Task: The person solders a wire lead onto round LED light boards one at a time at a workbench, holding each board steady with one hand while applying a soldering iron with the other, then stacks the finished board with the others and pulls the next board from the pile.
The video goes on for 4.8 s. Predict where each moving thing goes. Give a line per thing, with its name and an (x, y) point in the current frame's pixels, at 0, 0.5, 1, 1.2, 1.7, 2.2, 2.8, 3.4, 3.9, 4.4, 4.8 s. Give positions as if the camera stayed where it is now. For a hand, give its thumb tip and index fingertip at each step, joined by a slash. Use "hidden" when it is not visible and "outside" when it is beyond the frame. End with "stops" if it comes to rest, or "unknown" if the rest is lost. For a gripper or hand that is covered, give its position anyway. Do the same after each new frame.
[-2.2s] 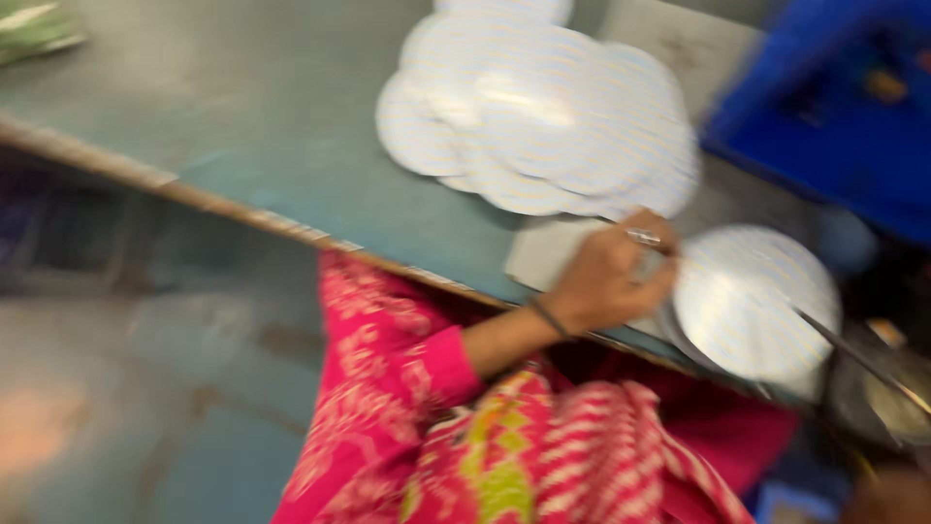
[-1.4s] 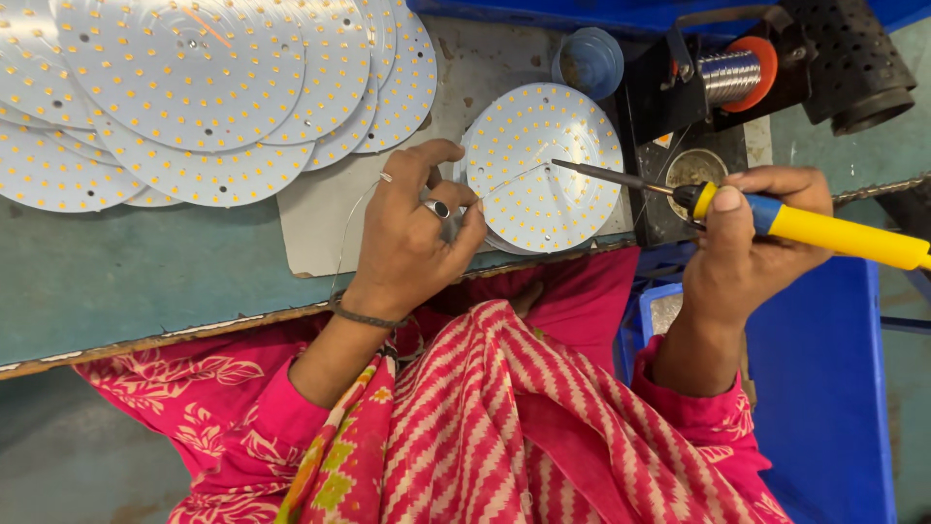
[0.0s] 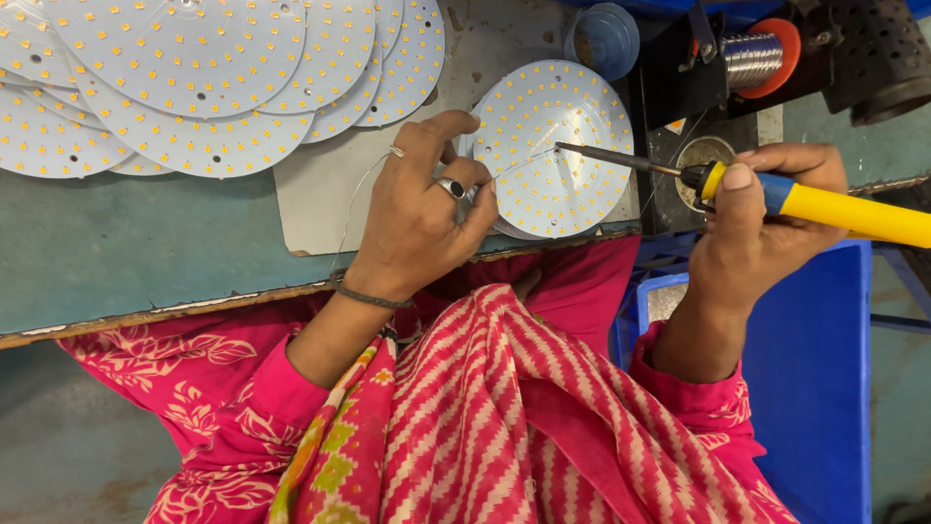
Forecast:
yellow and blue soldering iron: (749, 186) (752, 188) (745, 194) (765, 197) (745, 193) (767, 199) (759, 183) (759, 183) (753, 195) (763, 200) (761, 199)
right hand: (741, 165)/(751, 167) (753, 172)/(766, 173) (734, 170)/(749, 175) (763, 181)/(777, 181) (739, 176)/(756, 173) (765, 185)/(783, 187) (757, 159)/(767, 169) (759, 160)/(771, 166) (753, 178)/(771, 177) (765, 180)/(770, 187) (765, 179)/(767, 189)

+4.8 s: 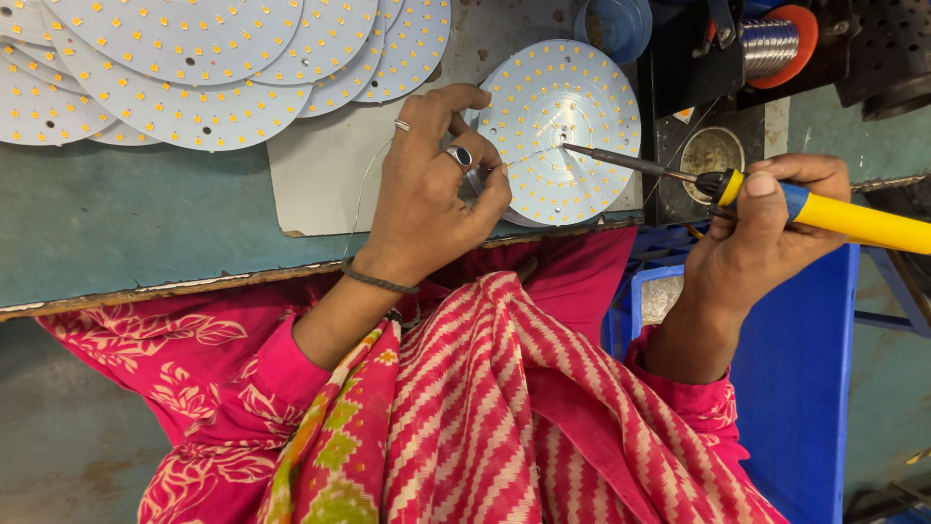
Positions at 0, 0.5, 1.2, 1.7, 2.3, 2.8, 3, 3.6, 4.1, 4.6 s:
thin silver solder wire: (503, 164) (510, 165) (511, 164) (512, 164) (513, 166) (516, 163) (517, 164) (504, 146) (502, 136) (493, 133)
left hand: (498, 172)/(482, 168) (506, 173)/(492, 166) (503, 171)/(489, 164) (507, 172)/(492, 164) (507, 172)/(493, 165) (510, 170)/(495, 163) (510, 169)/(497, 165) (499, 157)/(484, 150) (497, 137)/(482, 139) (484, 136)/(474, 131)
right hand: (768, 174)/(768, 184) (765, 176)/(772, 182) (766, 174)/(777, 177) (773, 160)/(767, 176) (776, 155)/(765, 171) (775, 157)/(767, 171) (772, 157)/(769, 172) (762, 177)/(769, 182) (769, 177)/(770, 186) (774, 183)/(783, 183)

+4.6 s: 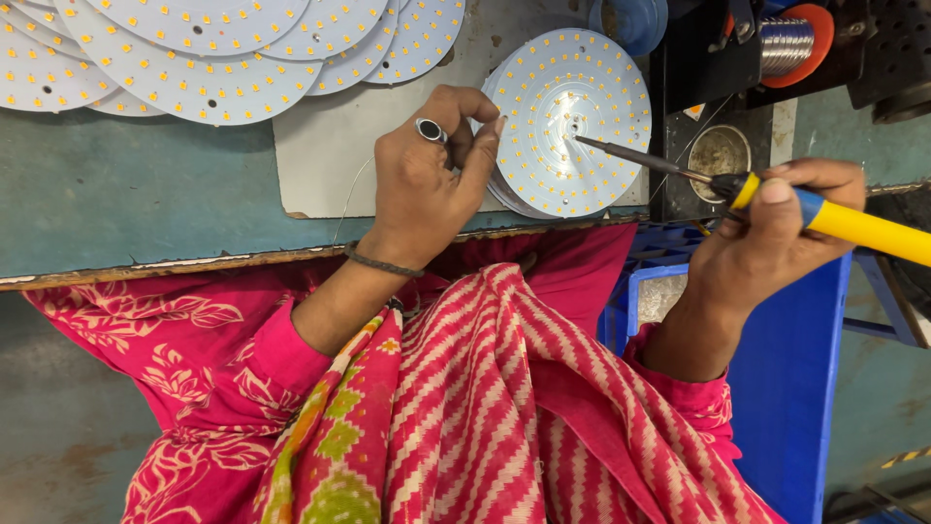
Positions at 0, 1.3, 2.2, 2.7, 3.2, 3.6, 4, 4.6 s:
yellow and blue soldering iron: (777, 199) (764, 197) (766, 196) (766, 199) (778, 214) (796, 213) (798, 207) (764, 201)
thin silver solder wire: (503, 118) (508, 147) (519, 147) (518, 145) (514, 154) (497, 142) (508, 139) (525, 136)
round white LED board: (570, 122) (570, 123) (573, 123) (574, 123) (572, 130) (564, 131) outside (188, 40)
left hand: (494, 121)/(485, 115) (517, 135)/(505, 88) (525, 144)/(519, 99) (526, 144)/(520, 99) (523, 149)/(516, 102) (500, 135)/(494, 94) (89, 6)/(43, 10) (514, 148)/(517, 135)
right hand: (782, 181)/(790, 182) (767, 180)/(775, 180) (769, 179)/(777, 180) (767, 188)/(773, 186) (781, 209)/(787, 197) (811, 203)/(815, 190) (823, 202)/(817, 192) (778, 194)/(779, 188)

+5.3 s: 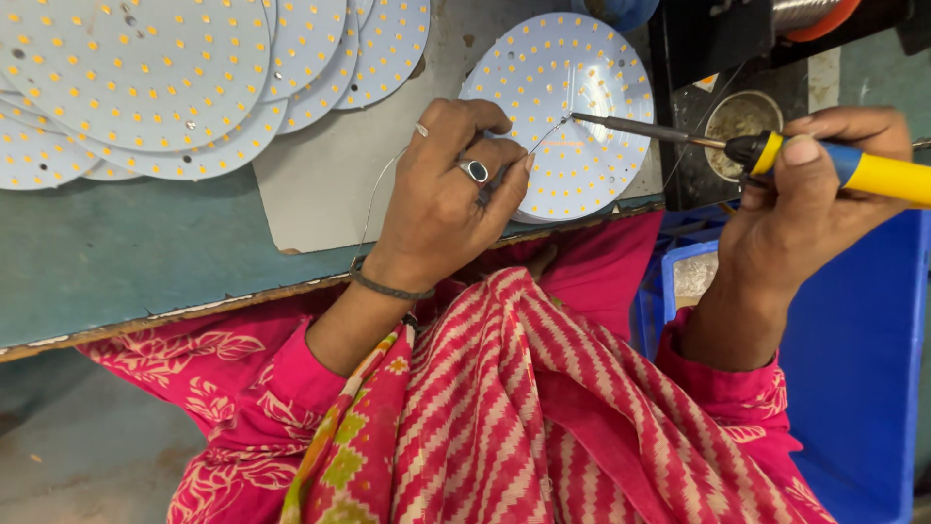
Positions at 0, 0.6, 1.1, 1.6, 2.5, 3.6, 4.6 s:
yellow and blue soldering iron: (800, 157) (814, 145) (812, 153) (816, 154) (821, 139) (815, 142) (832, 147)
left hand: (525, 164)/(515, 155) (522, 162)/(519, 154) (527, 155)/(516, 149) (529, 159)/(517, 153) (525, 159)/(515, 155) (516, 148)/(499, 148) (512, 170)/(498, 164)
right hand: (806, 136)/(814, 139) (827, 129)/(811, 133) (829, 139)/(812, 137) (830, 143)/(808, 144) (837, 122)/(809, 129) (825, 126)/(820, 121) (853, 131)/(841, 132)

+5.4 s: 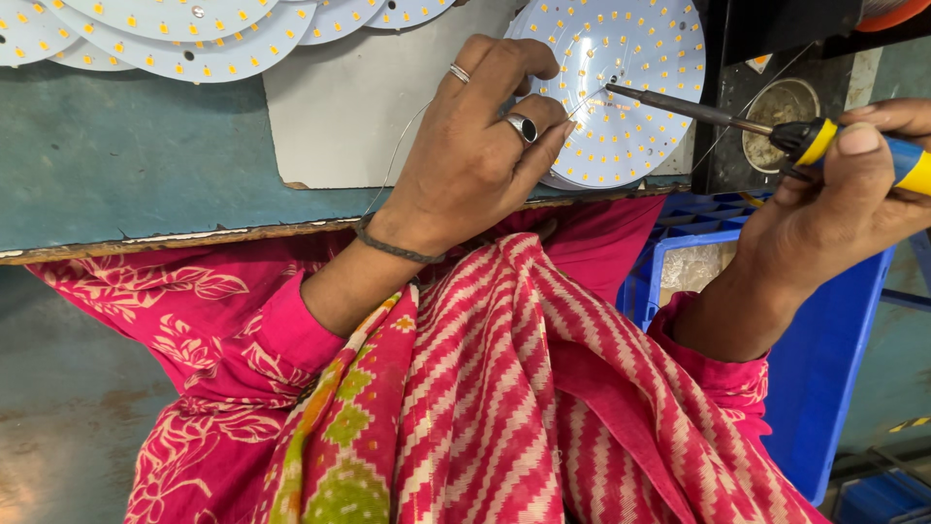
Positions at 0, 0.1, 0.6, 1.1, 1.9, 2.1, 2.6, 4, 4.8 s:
yellow and blue soldering iron: (847, 150) (844, 151) (842, 152) (860, 159) (863, 166) (845, 162) (847, 160) (890, 206) (861, 186)
thin silver solder wire: (570, 118) (570, 118) (574, 115) (570, 96) (568, 94) (564, 87) (566, 107) hidden (608, 6)
round white LED board: (611, 83) (611, 83) (611, 83) (611, 83) (611, 83) (611, 83) (611, 83) (511, 112) outside
left hand: (557, 129)/(545, 121) (557, 130)/(548, 123) (558, 125)/(546, 117) (563, 101)/(540, 96) (564, 100)/(540, 98) (555, 96)/(536, 94) (561, 117)/(551, 109) (397, 191)/(380, 169) (595, 4)/outside
right hand: (866, 132)/(856, 134) (862, 134)/(854, 137) (857, 136)/(849, 139) (866, 148)/(879, 137) (880, 151)/(880, 146) (859, 147)/(885, 143) (864, 139)/(881, 145) (925, 217)/(909, 197) (861, 207)/(872, 174)

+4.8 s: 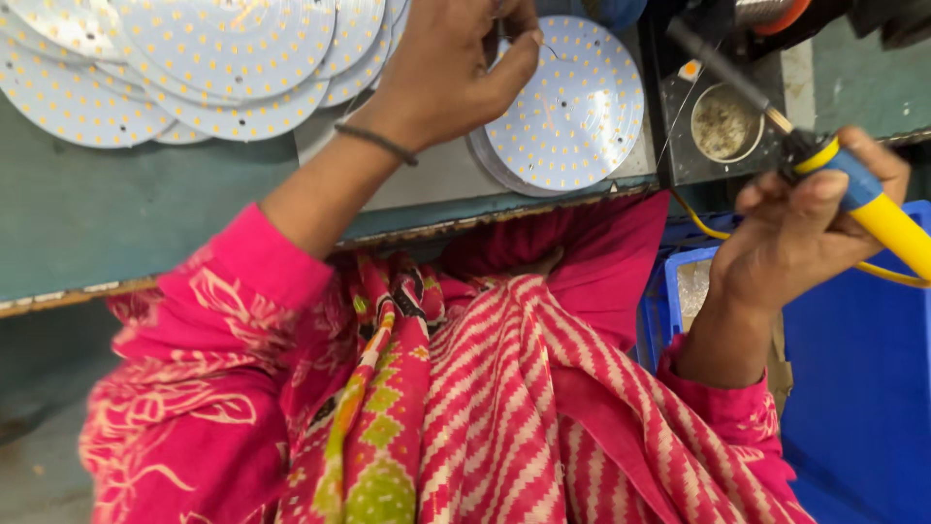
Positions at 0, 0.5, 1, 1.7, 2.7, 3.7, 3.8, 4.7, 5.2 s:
yellow and blue soldering iron: (832, 167) (807, 179) (827, 134) (844, 112) (816, 118) (814, 125) (813, 125) (846, 127) (833, 140)
thin silver solder wire: (541, 39) (518, 120) (532, 114) (552, 104) (421, 72) (413, 78) (411, 77) (419, 75) (423, 78)
left hand: (530, 39)/(515, 39) (507, 124)/(496, 113) (523, 122)/(515, 112) (539, 116)/(537, 107) (543, 114)/(543, 99) (549, 113)/(538, 99) (550, 113)/(543, 96) (546, 113)/(528, 104) (557, 110)/(531, 111)
right hand: (833, 185)/(844, 156) (850, 171)/(802, 176) (879, 107)/(820, 130) (902, 77)/(843, 110) (825, 95)/(837, 95) (813, 109)/(837, 100) (815, 107)/(839, 98) (852, 108)/(871, 104) (841, 126)/(854, 118)

